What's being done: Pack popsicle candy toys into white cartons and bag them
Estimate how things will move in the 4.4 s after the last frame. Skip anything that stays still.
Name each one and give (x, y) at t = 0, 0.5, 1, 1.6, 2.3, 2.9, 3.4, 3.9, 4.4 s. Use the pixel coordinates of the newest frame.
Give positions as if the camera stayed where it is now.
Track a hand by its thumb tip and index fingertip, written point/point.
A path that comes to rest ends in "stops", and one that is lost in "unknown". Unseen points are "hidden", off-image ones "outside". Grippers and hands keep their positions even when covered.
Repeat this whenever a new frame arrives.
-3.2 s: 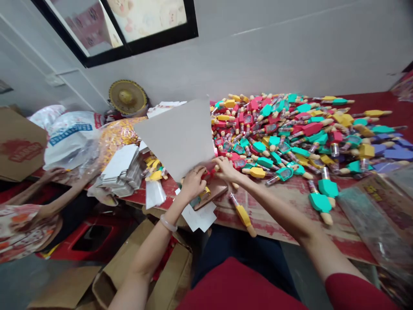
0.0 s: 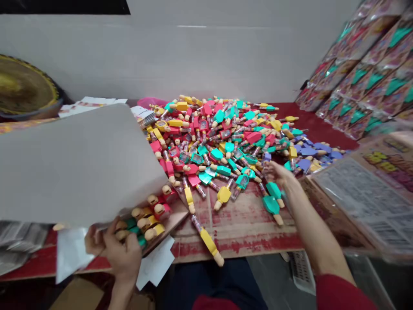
white display carton with open lid: (97, 189) (107, 189) (116, 188) (112, 185) (101, 186) (103, 184) (118, 178) (126, 174) (114, 183)
purple popsicle candy toy: hidden (193, 212) (172, 220) (164, 226) (162, 231) stops
red popsicle candy toy: (194, 180) (194, 180) (194, 180) (194, 180) (191, 173) (203, 223) (188, 215) (182, 215) (181, 211)

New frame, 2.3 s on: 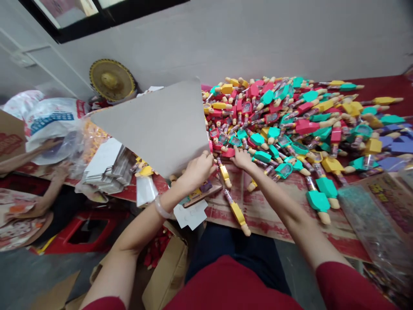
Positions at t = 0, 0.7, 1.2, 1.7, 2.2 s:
white display carton with open lid: (171, 145) (170, 145) (178, 143) (183, 141) (179, 142)
red popsicle candy toy: (228, 152) (235, 193) (223, 183) (219, 182) (217, 180)
left hand: (226, 166)/(224, 164) (236, 175)/(237, 175) (228, 166)/(229, 169) (188, 180)/(173, 175) (128, 163)/(154, 149)
right hand: (242, 157)/(244, 147) (252, 195)/(248, 189) (236, 182)/(239, 185) (230, 180)/(228, 177) (227, 179)/(228, 165)

